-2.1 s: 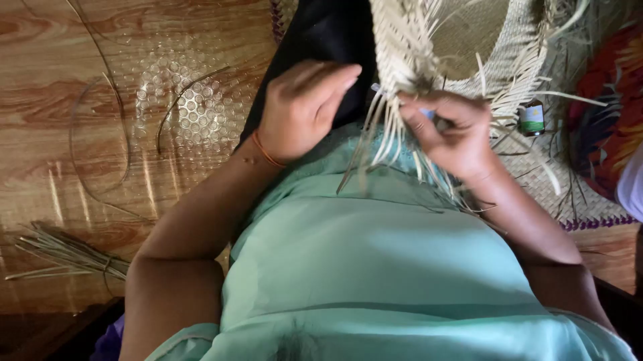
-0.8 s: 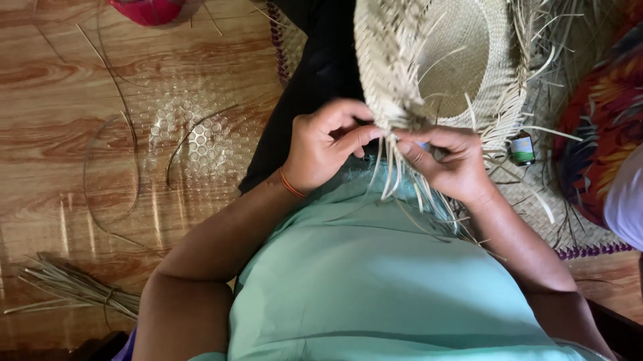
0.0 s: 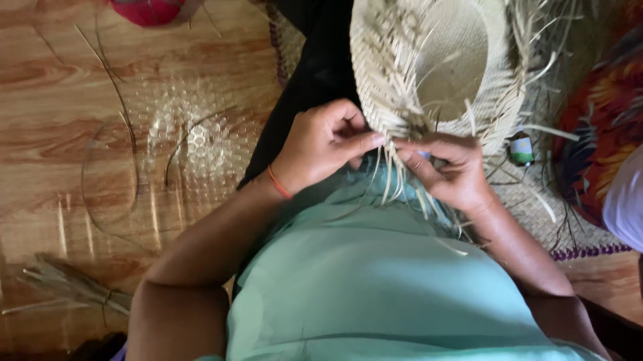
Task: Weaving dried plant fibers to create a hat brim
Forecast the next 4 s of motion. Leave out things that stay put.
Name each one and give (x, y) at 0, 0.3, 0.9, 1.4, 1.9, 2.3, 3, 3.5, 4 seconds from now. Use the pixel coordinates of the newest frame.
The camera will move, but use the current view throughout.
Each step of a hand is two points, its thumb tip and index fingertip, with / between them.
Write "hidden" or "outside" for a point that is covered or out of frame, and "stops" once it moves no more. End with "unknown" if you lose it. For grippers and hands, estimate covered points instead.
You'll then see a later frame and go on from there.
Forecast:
woven straw hat: (440, 72) (436, 91) (435, 94) (433, 92) (434, 93) (429, 97) (432, 95) (428, 93) (430, 90)
left hand: (376, 143)/(360, 134) (377, 126)/(362, 131) (385, 152)/(384, 151) (377, 146)/(376, 156) (377, 148)/(373, 152) (374, 122)/(351, 148) (366, 125)/(351, 147) (378, 128)/(358, 144) (362, 118)/(353, 138)
right hand: (402, 152)/(399, 143) (400, 154)/(397, 144) (402, 160)/(400, 152) (407, 161)/(402, 146) (426, 165)/(404, 155) (490, 160)/(488, 151) (412, 154)/(396, 152) (395, 155)/(384, 148) (401, 155)/(384, 149)

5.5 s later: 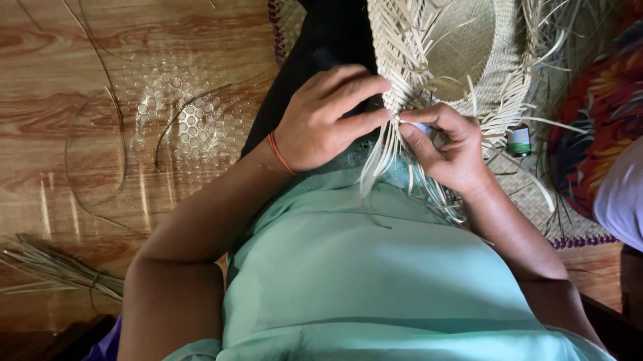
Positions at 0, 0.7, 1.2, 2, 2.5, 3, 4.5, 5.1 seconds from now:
woven straw hat: (452, 60) (446, 67) (448, 64) (446, 67) (441, 73) (442, 72) (437, 74) (434, 77)
left hand: (379, 119)/(386, 109) (367, 122)/(372, 112) (381, 115)/(380, 88) (380, 127)/(351, 118) (387, 127)/(366, 146) (382, 131)/(360, 150) (361, 103)/(348, 129) (369, 104)/(346, 128)
right hand: (404, 128)/(406, 121) (402, 128)/(400, 119) (402, 131)/(399, 123) (402, 141)/(403, 131) (404, 138)/(389, 127) (419, 147)/(396, 134) (410, 139)/(387, 133) (392, 136)/(382, 127)

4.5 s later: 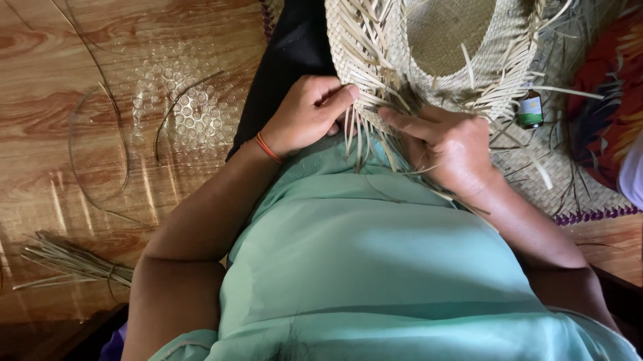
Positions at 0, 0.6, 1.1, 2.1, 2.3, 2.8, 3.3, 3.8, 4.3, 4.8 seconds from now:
woven straw hat: (432, 54) (429, 58) (433, 56) (446, 52) (448, 51) (448, 44) (445, 44) (437, 42) (435, 43) (430, 51)
blue-handled wire weaving needle: hidden hidden hidden (398, 98) (402, 100) (405, 98) (402, 101) (405, 113) (402, 124) hidden
left hand: (354, 90)/(342, 119) (362, 91)/(340, 118) (363, 98)/(336, 124) (361, 110)/(367, 101) (373, 118)/(373, 115) (362, 102)/(369, 90) (364, 96)/(364, 78) (376, 104)/(382, 93) (361, 111)/(343, 95) (382, 116)/(356, 134)
right hand: (408, 126)/(382, 120) (388, 123)/(377, 115) (397, 126)/(382, 116) (401, 107)/(404, 98) (400, 109)/(404, 101) (408, 105)/(405, 94) (405, 110)/(401, 97) (400, 121)/(396, 110) (391, 126)/(389, 115) (402, 124)/(384, 115)

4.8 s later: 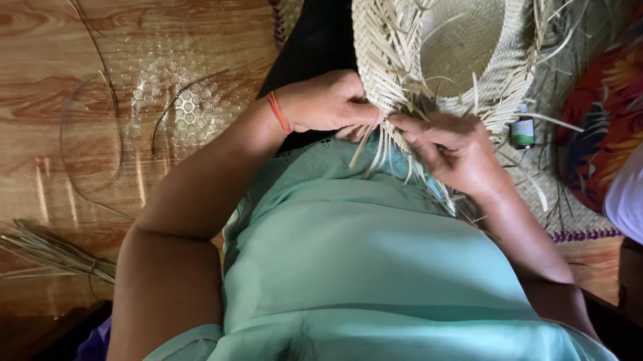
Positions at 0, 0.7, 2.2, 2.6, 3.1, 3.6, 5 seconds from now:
left hand: (393, 121)/(366, 137) (371, 97)/(368, 113) (372, 108)/(377, 109) (370, 94)/(362, 110) (371, 100)/(367, 112) (376, 87)/(378, 74) (381, 114)/(382, 98)
right hand: (411, 130)/(395, 120) (516, 140)/(524, 119) (396, 129)/(389, 118) (410, 130)/(390, 117) (395, 132)/(388, 119) (406, 119)/(400, 108) (411, 123)/(410, 114)

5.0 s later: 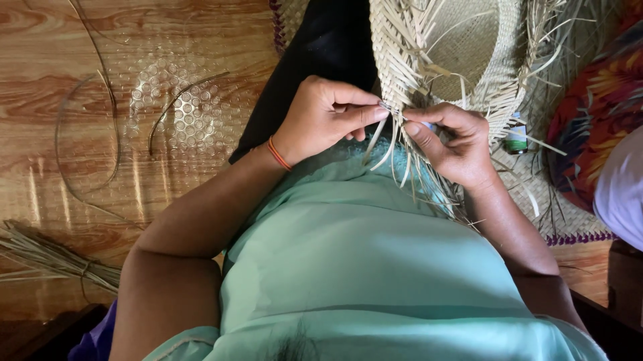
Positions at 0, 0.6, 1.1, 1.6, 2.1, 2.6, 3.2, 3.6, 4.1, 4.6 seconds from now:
woven straw hat: (450, 60) (447, 56) (448, 19) (453, 9) (460, 36) (471, 63) (458, 63) (447, 74) (448, 84) (452, 74)
blue-handled wire weaving needle: (412, 118) (413, 131) (417, 133) (423, 130) (416, 131) (401, 142) (389, 139) (396, 147) (402, 139) hidden
left hand: (380, 116)/(381, 101) (387, 122)/(395, 111) (381, 123)/(379, 108) (400, 154)/(400, 149) (438, 335)/(455, 322) (454, 350)/(448, 330) (417, 304)/(433, 299) (387, 102)/(364, 125) (379, 132)/(385, 116) (373, 125)/(360, 137)
right hand: (410, 126)/(409, 116) (408, 136)/(404, 126) (408, 134)/(403, 122) (422, 144)/(418, 125) (415, 144)/(415, 127) (396, 146)/(393, 130) (391, 147)/(389, 136) (392, 154)/(385, 143) (394, 141)/(394, 135) (418, 146)/(386, 122)

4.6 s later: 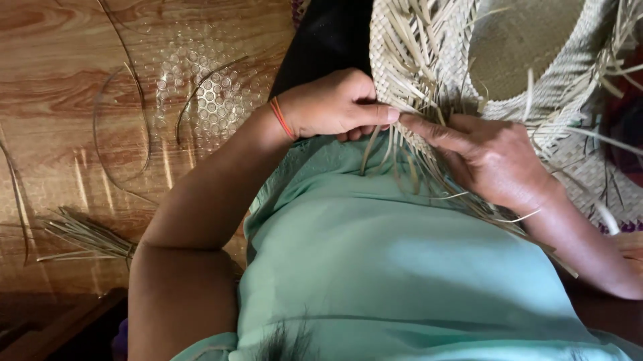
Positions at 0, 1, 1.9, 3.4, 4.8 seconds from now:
woven straw hat: (486, 58) (452, 44) (443, 51) (451, 63) (462, 58)
left hand: (392, 119)/(379, 132) (374, 93)/(363, 120) (367, 95)/(351, 121) (393, 87)/(370, 120) (395, 115)/(384, 127)
right hand: (445, 140)/(408, 116) (447, 133)/(430, 121) (434, 126)/(403, 112) (419, 124)/(407, 117) (443, 126)/(432, 118)

